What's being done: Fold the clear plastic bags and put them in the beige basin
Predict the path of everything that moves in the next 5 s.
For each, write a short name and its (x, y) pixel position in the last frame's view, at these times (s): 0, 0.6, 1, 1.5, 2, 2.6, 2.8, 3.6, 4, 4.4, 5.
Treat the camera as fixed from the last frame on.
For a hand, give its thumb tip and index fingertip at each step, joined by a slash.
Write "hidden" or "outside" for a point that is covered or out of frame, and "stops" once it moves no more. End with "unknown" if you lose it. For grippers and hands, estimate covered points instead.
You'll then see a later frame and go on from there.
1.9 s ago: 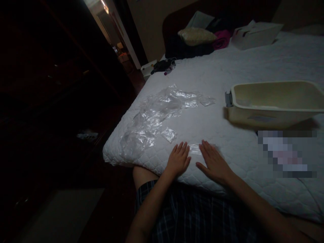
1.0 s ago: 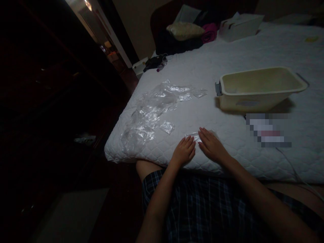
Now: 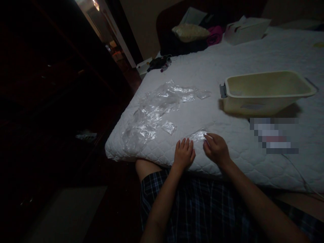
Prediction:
small folded clear plastic bag: (199, 136) (197, 139) (198, 139) (197, 138) (198, 134) (197, 133) (198, 135) (200, 135) (200, 135) (202, 136) (206, 139)
left hand: (193, 150)/(193, 141) (186, 146)/(191, 142) (192, 143)/(195, 141) (193, 143)/(194, 137) (194, 136)/(192, 137) (193, 134)/(193, 140) (194, 135)/(193, 140) (199, 138)/(200, 135) (199, 137)/(200, 134) (196, 140)/(199, 133) (198, 137)/(200, 135)
right hand: (205, 141)/(203, 133) (205, 141)/(200, 139) (208, 140)/(201, 135) (204, 141)/(199, 136) (202, 137)/(202, 134) (202, 137)/(204, 135) (202, 137)/(203, 135) (204, 138)/(203, 135) (207, 144)/(202, 136) (207, 140)/(202, 136) (214, 140)/(214, 132)

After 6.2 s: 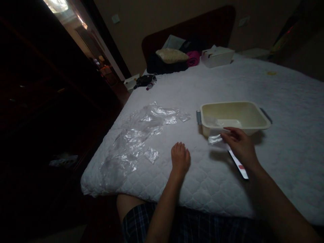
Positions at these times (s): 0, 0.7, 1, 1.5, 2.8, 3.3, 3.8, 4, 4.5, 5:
small folded clear plastic bag: (216, 138) (209, 120) (206, 123) (206, 125) (210, 122) stops
crinkled clear plastic bag: (151, 155) (151, 155) (151, 155) (151, 155) (155, 155) (175, 157) (176, 154) (177, 153) (182, 160) (170, 158)
left hand: (187, 151)/(187, 145) (183, 151)/(184, 147) (183, 151)/(184, 147) (184, 151)/(184, 147) (158, 160)/(159, 157) (174, 155)/(173, 159) (169, 153)/(171, 155) (164, 152)/(167, 156) (180, 163)/(177, 160) (159, 153)/(168, 157)
right hand: (220, 133)/(224, 129) (211, 121)/(213, 119) (207, 126)/(207, 124) (206, 129)/(205, 128) (185, 156)/(183, 151) (177, 158)/(180, 156) (182, 155)/(185, 154) (182, 156)/(185, 152) (184, 148)/(186, 154) (174, 162)/(175, 155)

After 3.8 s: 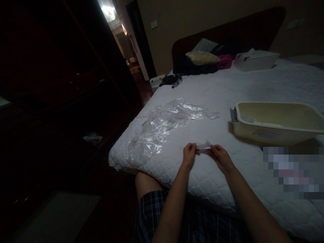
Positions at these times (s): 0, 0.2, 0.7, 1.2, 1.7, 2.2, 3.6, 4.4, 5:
crinkled clear plastic bag: (204, 146) (204, 145) (210, 153) (196, 148) (197, 148) (198, 144) (209, 164) (212, 165) (216, 146)
left hand: (196, 143)/(197, 147) (191, 142)/(192, 147) (208, 154)/(203, 153) (186, 141)/(194, 148) (178, 141)/(189, 145) (188, 142)/(193, 144) (203, 150)/(202, 152) (200, 164)/(199, 156) (192, 156)/(195, 146)
right hand: (211, 147)/(213, 149) (210, 148)/(213, 147) (214, 141)/(213, 149) (201, 153)/(202, 147) (207, 150)/(211, 145) (205, 150)/(208, 145) (224, 133)/(224, 128) (221, 141)/(224, 145) (230, 124)/(230, 122)

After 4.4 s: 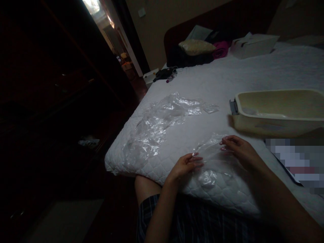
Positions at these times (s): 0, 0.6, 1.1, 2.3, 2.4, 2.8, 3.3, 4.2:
crinkled clear plastic bag: (213, 165) (216, 146) (206, 152) (204, 146) (205, 147) (204, 145) (205, 143) (207, 152)
left hand: (200, 165)/(198, 155) (190, 159)/(193, 147) (188, 157)/(185, 150) unknown
right hand: (221, 139)/(224, 141) (231, 120)/(231, 117) (206, 132)/(207, 126) (223, 158)/(220, 145) (225, 156)/(223, 145) (233, 150)/(231, 143) (198, 161)/(195, 149) (232, 189)/(217, 185)

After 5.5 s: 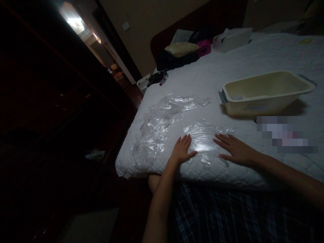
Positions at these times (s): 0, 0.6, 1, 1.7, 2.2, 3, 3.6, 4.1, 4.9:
crinkled clear plastic bag: (204, 140) (202, 144) (206, 142) (212, 139) (214, 139) (214, 139) (214, 141) (210, 137) (206, 137)
right hand: (221, 156)/(213, 140) (232, 155)/(225, 139) (223, 145)/(219, 129) (229, 145)/(225, 128) (230, 143)/(227, 130) (204, 163)/(198, 162) (202, 161)/(199, 162) (204, 146)/(200, 145) (206, 141)/(203, 139)

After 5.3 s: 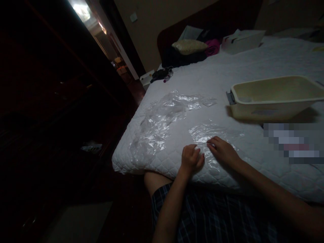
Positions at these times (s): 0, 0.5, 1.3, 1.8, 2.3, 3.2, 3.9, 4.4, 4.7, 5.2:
left hand: (203, 155)/(201, 150) (205, 157)/(205, 154) (204, 158)/(205, 152) (204, 162)/(205, 155) (203, 163)/(205, 157) (205, 161)/(206, 156) stops
right hand: (209, 144)/(207, 144) (209, 147)/(208, 148) (219, 160)/(211, 158) (217, 161)/(210, 159) (214, 155)/(211, 154) (213, 156)/(210, 152) (216, 164)/(211, 165) (213, 154)/(210, 154) (209, 143)/(209, 144) (208, 140)/(206, 137)

